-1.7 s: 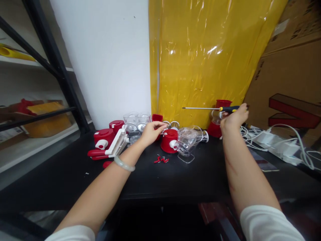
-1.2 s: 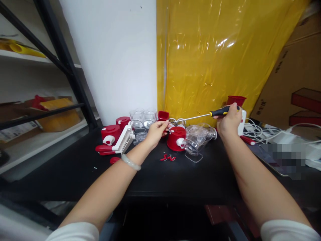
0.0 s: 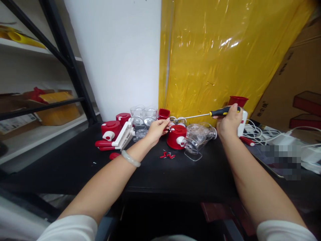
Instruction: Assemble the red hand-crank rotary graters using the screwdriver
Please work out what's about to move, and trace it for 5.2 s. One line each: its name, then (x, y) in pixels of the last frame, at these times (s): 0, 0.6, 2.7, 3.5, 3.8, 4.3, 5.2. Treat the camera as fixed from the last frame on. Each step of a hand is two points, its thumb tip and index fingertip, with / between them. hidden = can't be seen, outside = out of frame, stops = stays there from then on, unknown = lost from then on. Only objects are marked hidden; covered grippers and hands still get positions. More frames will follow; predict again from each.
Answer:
black and yellow screwdriver: (207, 114) (206, 115) (223, 111) (205, 120) (204, 120) (206, 119) (209, 117)
clear plastic grater housing: (198, 139) (198, 139) (168, 122) (157, 125) (157, 126) (162, 121) (158, 121)
left hand: (171, 118)/(171, 124) (171, 119)/(170, 126) (170, 131)/(171, 108) (151, 136)/(158, 118) (152, 135)/(158, 119) (153, 131)/(152, 116) (155, 131)/(158, 112)
right hand: (237, 103)/(231, 107) (234, 103)/(231, 107) (247, 109)/(244, 111) (231, 111)/(230, 113) (230, 111)/(228, 113) unknown

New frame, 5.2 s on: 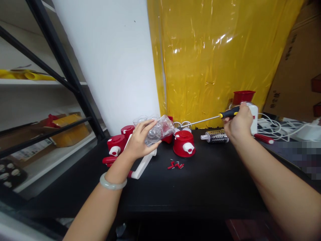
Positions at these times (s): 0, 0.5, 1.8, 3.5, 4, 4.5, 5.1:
black and yellow screwdriver: (215, 118) (213, 119) (213, 114) (204, 119) stops
clear plastic grater housing: (160, 130) (160, 131) (163, 133) (163, 135) stops
left hand: (159, 141)/(158, 122) (159, 142)/(159, 122) (161, 144)/(159, 127) (159, 144)/(165, 133) stops
right hand: (244, 102)/(241, 107) (242, 103)/(239, 108) (244, 103)/(242, 107) (227, 110)/(223, 110) (226, 113)/(225, 109) unknown

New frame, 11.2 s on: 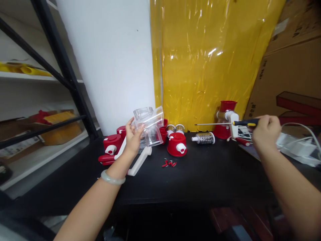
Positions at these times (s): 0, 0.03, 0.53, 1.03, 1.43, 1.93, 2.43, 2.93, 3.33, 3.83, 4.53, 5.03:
black and yellow screwdriver: (227, 126) (228, 126) (221, 149) (208, 153) (208, 148) stops
clear plastic grater housing: (149, 126) (149, 126) (151, 128) (152, 131) (155, 134) (164, 116) (180, 122) (183, 121) (182, 123) (179, 125) (177, 128) (180, 123)

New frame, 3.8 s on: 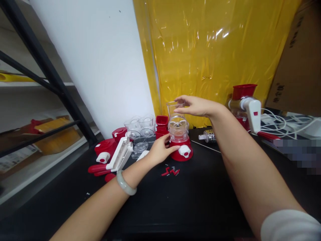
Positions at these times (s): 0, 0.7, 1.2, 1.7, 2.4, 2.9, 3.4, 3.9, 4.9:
metal grater drum: (208, 137) (208, 137) (208, 137) (214, 133) (203, 125) (193, 124) (186, 125) stops
left hand: (180, 147)/(177, 134) (180, 147)/(176, 135) (178, 146)/(175, 134) (169, 142)/(162, 124) (173, 148)/(165, 125) stops
right hand: (175, 113)/(173, 103) (164, 109)/(168, 104) (178, 95)/(187, 98) (221, 143)/(216, 131) (207, 133)/(206, 120) (198, 129)/(194, 122) (199, 122)/(198, 127) (199, 123)/(200, 127) (199, 124)/(201, 128)

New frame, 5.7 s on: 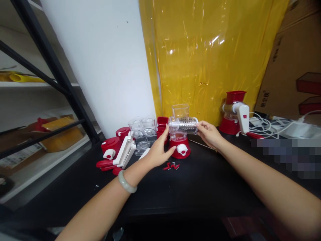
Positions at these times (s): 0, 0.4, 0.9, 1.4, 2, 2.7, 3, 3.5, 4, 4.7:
clear plastic grater housing: (180, 122) (180, 122) (180, 122) (180, 122) (180, 122) (180, 122) (180, 122) (180, 122) (182, 119) (191, 117)
metal grater drum: (185, 125) (185, 126) (182, 126) (181, 126) (180, 126) (182, 125) (181, 125) (182, 124) (184, 122) (191, 120)
white crank handle with red grip: (145, 154) (145, 154) (142, 159) (138, 165) (153, 139) (166, 129) (166, 132) (165, 132) (169, 132) (175, 132)
red grater base with white knob: (180, 147) (180, 147) (180, 147) (180, 147) (180, 147) (180, 147) (180, 147) (180, 147) (182, 145) (189, 145)
left hand: (175, 147)/(168, 125) (175, 148)/(170, 126) (169, 140)/(165, 123) (151, 150)/(144, 148) (156, 133)/(152, 130) (164, 130)/(159, 120) (166, 129)/(164, 121) (165, 129)/(165, 121) (168, 127)/(168, 121) (176, 124)/(173, 114)
right hand: (196, 124)/(198, 128) (196, 125)/(196, 128) (189, 134)/(185, 126) (189, 132)/(189, 131) (188, 132)/(186, 129) (188, 132)/(189, 130) (188, 131)/(188, 130) (188, 131)/(189, 130) (190, 126)/(192, 125) (197, 123)/(200, 123)

